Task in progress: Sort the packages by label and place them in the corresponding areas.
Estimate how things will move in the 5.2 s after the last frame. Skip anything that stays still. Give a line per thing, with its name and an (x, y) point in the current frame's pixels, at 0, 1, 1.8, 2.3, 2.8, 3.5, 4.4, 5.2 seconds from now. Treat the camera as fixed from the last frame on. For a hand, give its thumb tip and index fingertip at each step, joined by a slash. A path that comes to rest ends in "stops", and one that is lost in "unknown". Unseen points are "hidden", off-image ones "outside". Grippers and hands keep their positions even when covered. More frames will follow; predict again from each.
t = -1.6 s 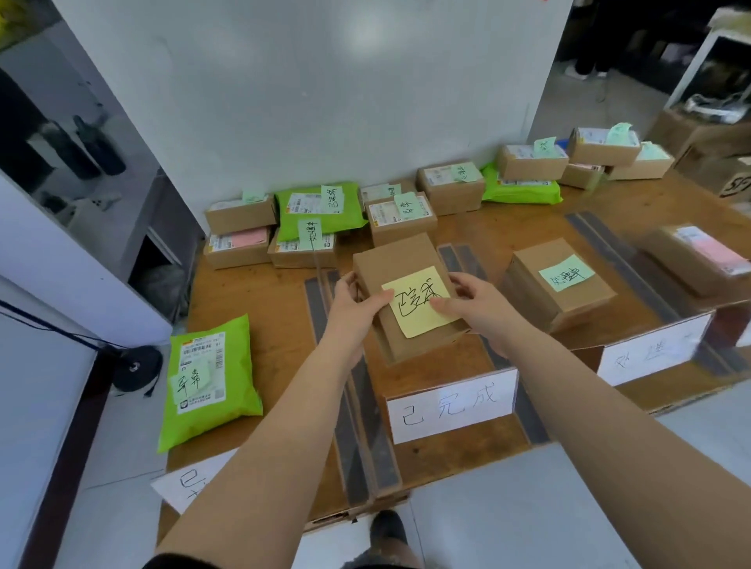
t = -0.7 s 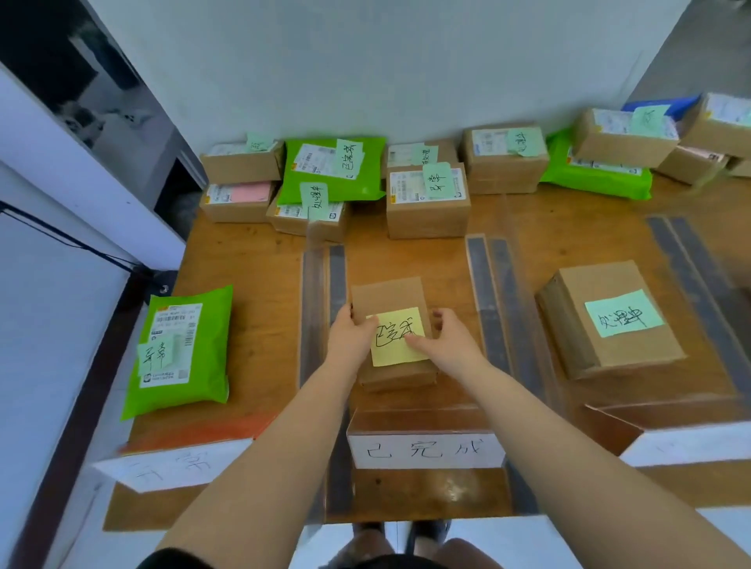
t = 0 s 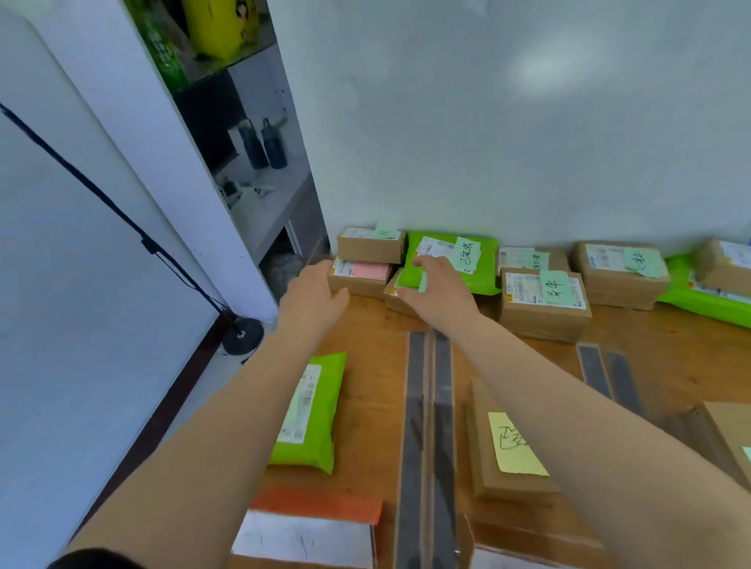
small box with green 已完成 note: (371, 244) (355, 234) (396, 380) (543, 545) (607, 455) (604, 425) (576, 437) (577, 441)
left hand: (342, 286)/(335, 266) (336, 235)/(327, 226) (374, 379)/(336, 339) (491, 498)/(461, 430) (575, 470)/(562, 416) (582, 430)/(565, 397) (576, 470)/(558, 432) (522, 305)/(497, 284)
right hand: (399, 287)/(413, 260) (376, 230)/(392, 230) (437, 406)/(492, 341) (555, 568)/(577, 480) (611, 461)/(644, 427) (611, 419)/(627, 404) (586, 444)/(586, 425) (555, 300)/(574, 285)

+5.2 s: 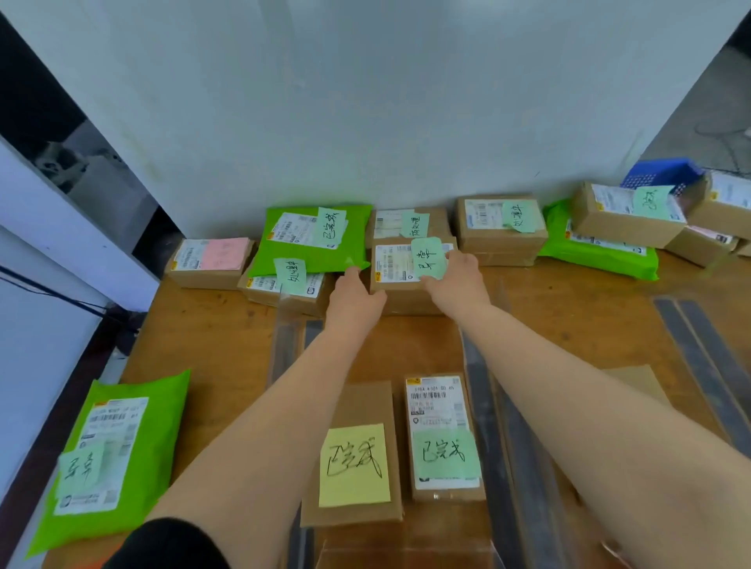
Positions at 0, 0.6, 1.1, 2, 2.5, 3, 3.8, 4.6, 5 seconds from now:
cardboard box with green 异常 note: (413, 273) (400, 256) (299, 291) (59, 554) (155, 464) (214, 435) (225, 439) (232, 434) (232, 434)
small box with pink note: (210, 262) (210, 262) (210, 262) (210, 262) (210, 262) (210, 262) (210, 262) (204, 261) (178, 275)
left hand: (382, 288)/(357, 264) (367, 259)/(345, 248) (237, 286)/(206, 264) outside (82, 500)/(79, 434) (152, 438)/(158, 406) (162, 420)/(162, 396) (181, 275)/(180, 276) (159, 275)/(164, 282)
right hand: (422, 276)/(445, 253) (420, 258)/(457, 242) (341, 309)/(393, 269) outside/(96, 535) (117, 513)/(185, 459) (183, 453)/(233, 436) (195, 438)/(249, 401) (223, 257)/(228, 241) (187, 272)/(206, 270)

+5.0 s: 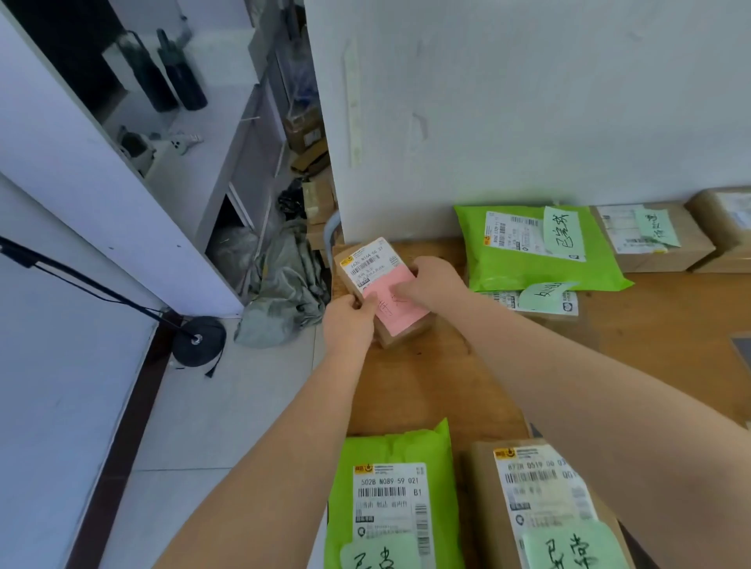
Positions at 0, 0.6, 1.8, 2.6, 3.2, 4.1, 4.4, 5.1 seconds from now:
small box with pink note: (384, 290) (689, 363) hidden outside outside outside stops
left hand: (372, 291)/(379, 299) (645, 380)/(596, 336) unknown
right hand: (394, 285)/(407, 282) outside unknown

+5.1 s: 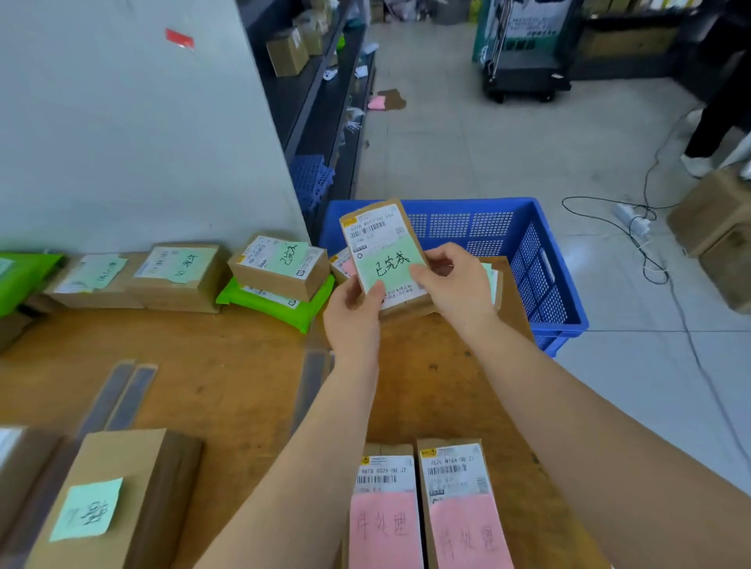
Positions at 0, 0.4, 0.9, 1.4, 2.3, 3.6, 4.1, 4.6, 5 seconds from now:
small box with green 已完成 note: (386, 256) (289, 359) outside outside outside outside stops
left hand: (379, 282)/(371, 269) (251, 448)/(229, 411) unknown
right hand: (413, 260)/(421, 259) (327, 395)/(333, 353) outside unknown

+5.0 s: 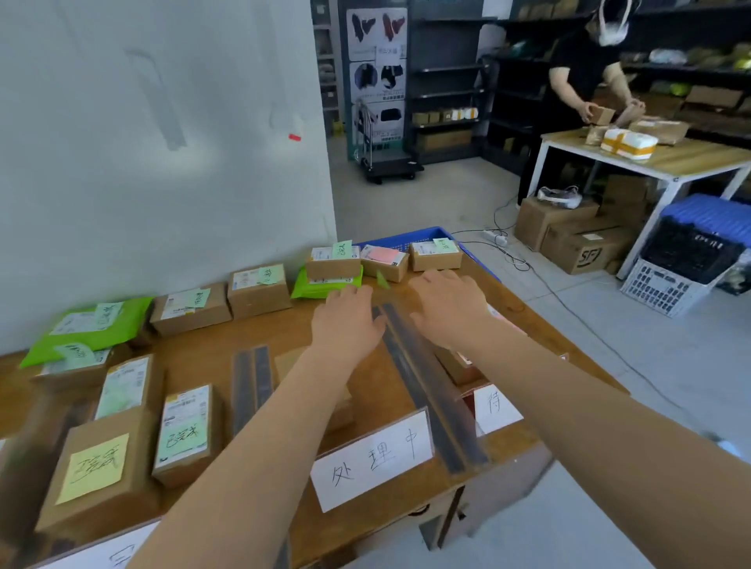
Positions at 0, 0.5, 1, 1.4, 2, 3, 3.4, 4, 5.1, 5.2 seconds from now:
small box with green 待处理 note: (435, 255) (435, 255) (435, 255) (432, 256) (442, 257) (518, 317) stops
small box with pink note: (384, 262) (384, 262) (384, 262) (384, 262) (384, 262) (384, 262) (384, 262) (384, 257) (428, 290) (429, 295)
left hand: (381, 310)/(369, 292) (466, 262)/(455, 250) (468, 251)/(457, 243) (460, 257)/(447, 258) (453, 254)/(457, 256) (521, 320)/(527, 311) (479, 279)/(465, 286) (399, 253)/(385, 255) (421, 294)/(416, 293) (420, 298)/(416, 297)
right hand: (408, 302)/(408, 284) (494, 259)/(492, 247) (487, 248)/(478, 237) (460, 242)/(452, 235) (458, 246)/(460, 246) (534, 314)/(534, 310) (497, 277)/(490, 270) (399, 252)/(396, 242) (443, 289)/(442, 286) (445, 295)/(443, 291)

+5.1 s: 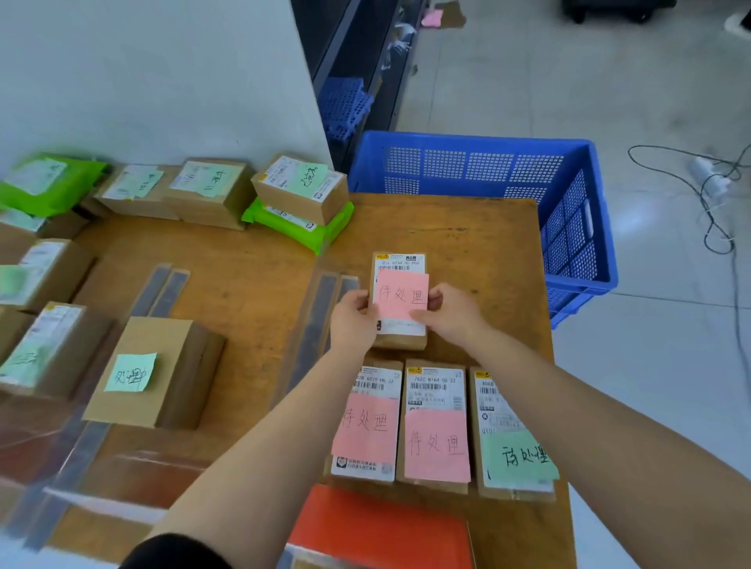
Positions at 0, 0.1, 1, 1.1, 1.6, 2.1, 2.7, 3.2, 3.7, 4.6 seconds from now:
small box with pink note: (399, 299) (396, 307) (392, 319) (392, 319) (392, 319) (392, 319) (392, 319) (392, 319) (392, 319) hidden
small box with green 已完成 note: (300, 188) (300, 188) (300, 188) (300, 188) (300, 187) (312, 195) (212, 205) outside outside outside
left hand: (370, 307)/(372, 297) (364, 313)/(369, 304) (249, 301)/(249, 266) (234, 294)/(234, 255) (255, 211)/(255, 203) (281, 196)/(287, 208) (128, 245)/(140, 221) outside outside outside
right hand: (411, 315)/(420, 304) (408, 326)/(418, 313) (304, 286)/(317, 242) (288, 277)/(302, 234) (287, 196)/(300, 166) (301, 178)/(317, 169) (180, 222)/(199, 215) outside outside outside

